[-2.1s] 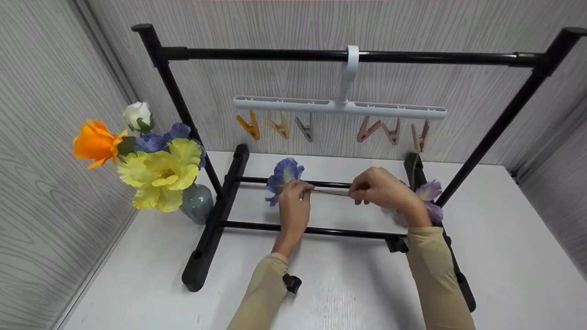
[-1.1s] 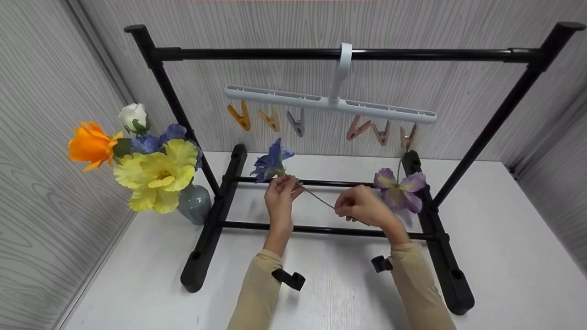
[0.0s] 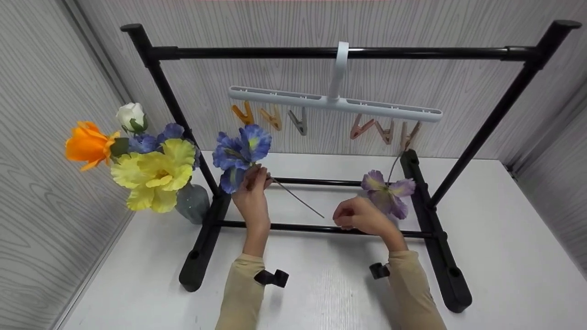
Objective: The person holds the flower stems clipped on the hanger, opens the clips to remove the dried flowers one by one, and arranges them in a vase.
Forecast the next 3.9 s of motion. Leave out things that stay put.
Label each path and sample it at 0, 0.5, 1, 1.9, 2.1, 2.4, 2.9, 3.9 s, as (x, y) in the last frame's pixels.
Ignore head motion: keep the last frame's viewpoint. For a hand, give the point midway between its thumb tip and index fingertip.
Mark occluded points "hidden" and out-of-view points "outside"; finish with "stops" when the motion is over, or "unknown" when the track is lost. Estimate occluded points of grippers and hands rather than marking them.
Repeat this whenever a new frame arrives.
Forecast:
blue iris flower: (241, 156) (216, 146) (179, 138) (108, 129) (98, 129) (81, 129) (103, 125) (169, 148)
left hand: (259, 163) (235, 157) (196, 147) (127, 137) (117, 134) (105, 134) (123, 131) (171, 162)
right hand: (332, 218) (333, 212) (333, 208) (335, 212) (335, 211) (336, 211) (336, 212) (391, 167)

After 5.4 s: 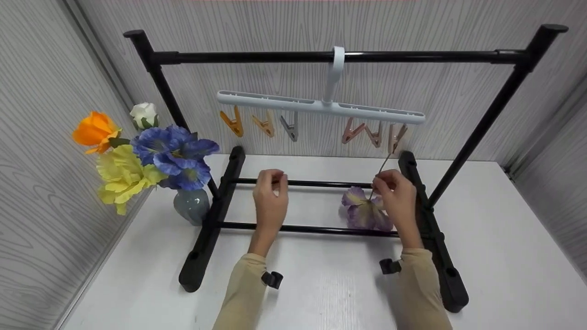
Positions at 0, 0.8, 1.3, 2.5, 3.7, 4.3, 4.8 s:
purple iris flower: (365, 208) (358, 212) (357, 215) (356, 217) (307, 186) (292, 172) (286, 169)
pale blue clip hanger: (325, 106) (322, 105) (314, 107) (312, 106) (307, 106) (316, 104) (319, 106)
beige clothespin: (395, 138) (395, 138) (395, 138) (379, 141) (374, 142) (381, 132) (382, 154)
left hand: (281, 170) (350, 187) (348, 188) (348, 193) (324, 183) (311, 174) (304, 177)
right hand: (372, 175) (357, 176) (355, 177) (376, 148) (383, 135) (371, 139) (346, 185)

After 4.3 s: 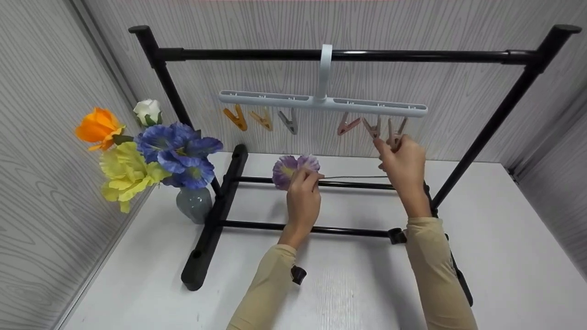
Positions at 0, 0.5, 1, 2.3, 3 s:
purple iris flower: (296, 171) (290, 168) (293, 162) (275, 154) (261, 133)
beige clothespin: (396, 134) (397, 157) stops
left hand: (315, 174) (308, 177) (302, 175) (286, 167) (268, 152)
right hand: (376, 139) (350, 185) (333, 209) (321, 222) (321, 219)

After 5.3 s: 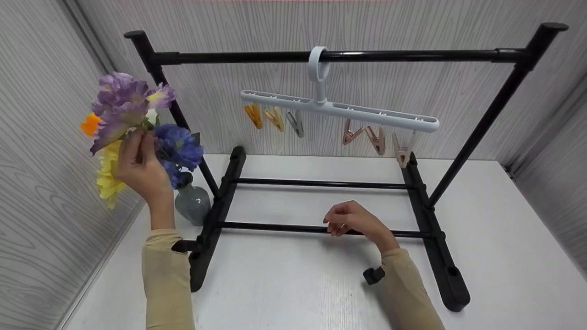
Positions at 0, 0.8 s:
purple iris flower: (127, 109) (137, 133)
left hand: (147, 129) (153, 151)

